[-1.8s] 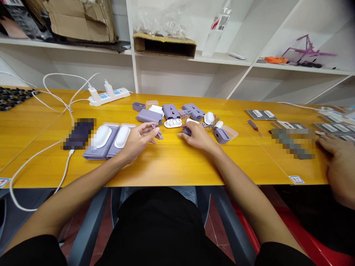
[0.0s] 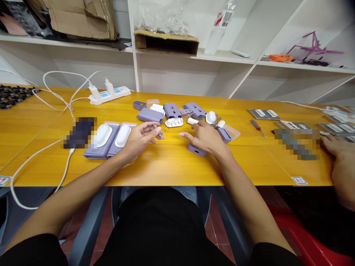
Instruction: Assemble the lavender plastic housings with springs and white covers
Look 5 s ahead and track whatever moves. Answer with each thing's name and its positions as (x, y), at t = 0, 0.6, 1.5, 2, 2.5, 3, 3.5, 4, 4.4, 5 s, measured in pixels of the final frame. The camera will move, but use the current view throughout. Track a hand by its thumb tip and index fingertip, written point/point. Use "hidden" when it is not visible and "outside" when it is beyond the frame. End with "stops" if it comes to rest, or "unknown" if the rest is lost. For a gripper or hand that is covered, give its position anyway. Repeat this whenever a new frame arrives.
small lavender cup housing: (196, 149) (196, 147) (197, 127) (196, 126) (192, 127) (192, 127) (189, 127) (188, 128) (186, 131) (189, 132)
right hand: (180, 134)/(190, 132) (186, 152)/(187, 138) (199, 115)/(193, 119) (195, 117)/(191, 115) (191, 118)/(188, 115) (192, 117)/(190, 115) (189, 119)/(188, 116) (185, 120)/(184, 116) (181, 123)/(181, 120) (180, 126)/(183, 122)

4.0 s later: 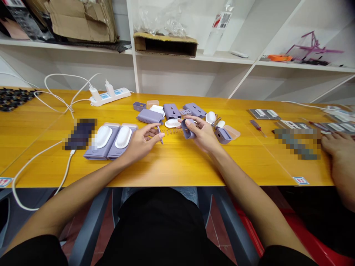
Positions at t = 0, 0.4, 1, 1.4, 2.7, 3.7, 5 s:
small lavender cup housing: (187, 129) (186, 132) (189, 132) (189, 132) (196, 129) (199, 130) (192, 134)
lavender plate with spring: (160, 134) (158, 135) (157, 136) (159, 135) (179, 121) (172, 126) hidden
long lavender slotted housing: (150, 117) (150, 117) (150, 117) (150, 117) (150, 117) (154, 119) (175, 126)
left hand: (165, 135)/(162, 125) (165, 134)/(161, 126) (163, 134)/(160, 129) (166, 138)/(161, 127) (160, 131)/(159, 118) (146, 125)/(155, 116) (174, 145)/(177, 113)
right hand: (185, 121)/(184, 117) (181, 123)/(181, 121) (180, 127)/(183, 123) (181, 126)/(183, 123) (192, 121)/(189, 121) (191, 121)/(189, 122) (197, 121)/(193, 118)

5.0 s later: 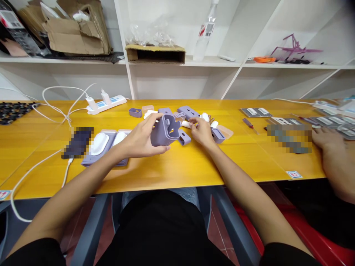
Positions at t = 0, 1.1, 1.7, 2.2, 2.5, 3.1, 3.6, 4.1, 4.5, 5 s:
long lavender slotted housing: (165, 131) (156, 128) (162, 130) (163, 145) (163, 153) (168, 146) (166, 147) (163, 145) (162, 148) (163, 148)
white oval cover: (187, 124) hidden (181, 132) (181, 133) (177, 136) (186, 127) (183, 134) (179, 137) (178, 137) (177, 138)
left hand: (168, 148)/(168, 118) (158, 136)/(148, 118) (166, 146)/(155, 115) (165, 146)/(165, 141) (172, 156)/(167, 146) (174, 159)/(173, 140) (173, 156)/(172, 134) (171, 153)/(169, 132) stops

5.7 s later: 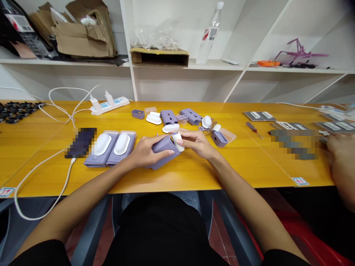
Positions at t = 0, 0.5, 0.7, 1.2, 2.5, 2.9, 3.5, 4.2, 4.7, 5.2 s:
white oval cover: (177, 141) (175, 139) (176, 141) (176, 144) (174, 142) (171, 132) stops
left hand: (173, 152)/(172, 138) (171, 150)/(167, 145) (172, 151)/(168, 144) (173, 153)/(169, 143) (172, 151)/(166, 145) (168, 139)/(164, 126) (168, 140)/(169, 129) stops
right hand: (176, 142)/(169, 137) (174, 144)/(169, 132) (174, 144)/(173, 135) (175, 146)/(171, 138) (173, 145)/(169, 134) (177, 143)/(170, 134) (177, 144)/(171, 140) (176, 143)/(169, 140) (176, 143)/(178, 151) (176, 143)/(173, 146)

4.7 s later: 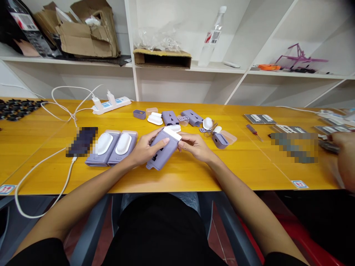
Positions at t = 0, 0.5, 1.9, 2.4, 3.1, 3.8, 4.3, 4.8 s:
small lavender cup housing: hidden hidden (184, 141) (185, 139) (190, 134) (194, 128) (198, 125) (194, 129)
lavender plate with spring: hidden hidden hidden (161, 142) (165, 137) (169, 131) (172, 126) (169, 143)
long lavender slotted housing: (163, 151) (162, 150) (157, 138) (148, 130) (148, 130) (157, 138) (157, 139) (149, 132)
white oval cover: (172, 134) (172, 134) (156, 121) (145, 113) (146, 113) (158, 124) (158, 124) (144, 114)
left hand: (170, 139)/(170, 131) (170, 140)/(169, 129) (162, 133)/(152, 121) (152, 123)/(140, 113) (152, 124)/(141, 113) (161, 136)/(154, 121) (162, 135)/(152, 121) (152, 122)/(139, 115)
right hand: (178, 143)/(179, 151) (178, 144)/(175, 147) (179, 135)/(181, 130) (180, 147)/(177, 132) (187, 139)/(182, 127) (185, 128)/(191, 119) (203, 114)/(199, 120) (189, 126)/(190, 125)

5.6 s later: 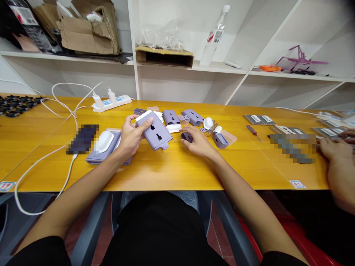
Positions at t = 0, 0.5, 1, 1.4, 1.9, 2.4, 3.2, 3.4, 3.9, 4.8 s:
lavender plate with spring: hidden hidden hidden hidden hidden (162, 143) (165, 148) (169, 146) (179, 132) (178, 135)
long lavender slotted housing: (155, 132) (158, 134) (170, 138) (178, 138) (175, 143) (159, 123) (164, 128) (163, 128) (159, 130) (160, 135)
white oval cover: (144, 116) (146, 119) (152, 130) (158, 141) (155, 147) (141, 131) (147, 137) (146, 137) (140, 131) (141, 131)
left hand: (153, 119)/(138, 117) (156, 122)/(140, 120) (164, 131)/(149, 129) (168, 134)/(152, 136) (175, 143)/(170, 138) (161, 123)/(155, 122) (166, 128)/(159, 127) (165, 127)/(158, 125) (159, 125)/(150, 125) (161, 131)/(152, 128)
right hand: (183, 140)/(178, 132) (167, 154)/(171, 127) (183, 135)/(179, 134) (190, 137)/(185, 130) (188, 137)/(182, 133) (168, 149)/(167, 136) (165, 154)/(162, 142) (168, 150)/(168, 139) (175, 141)/(177, 122) (174, 145)/(175, 125)

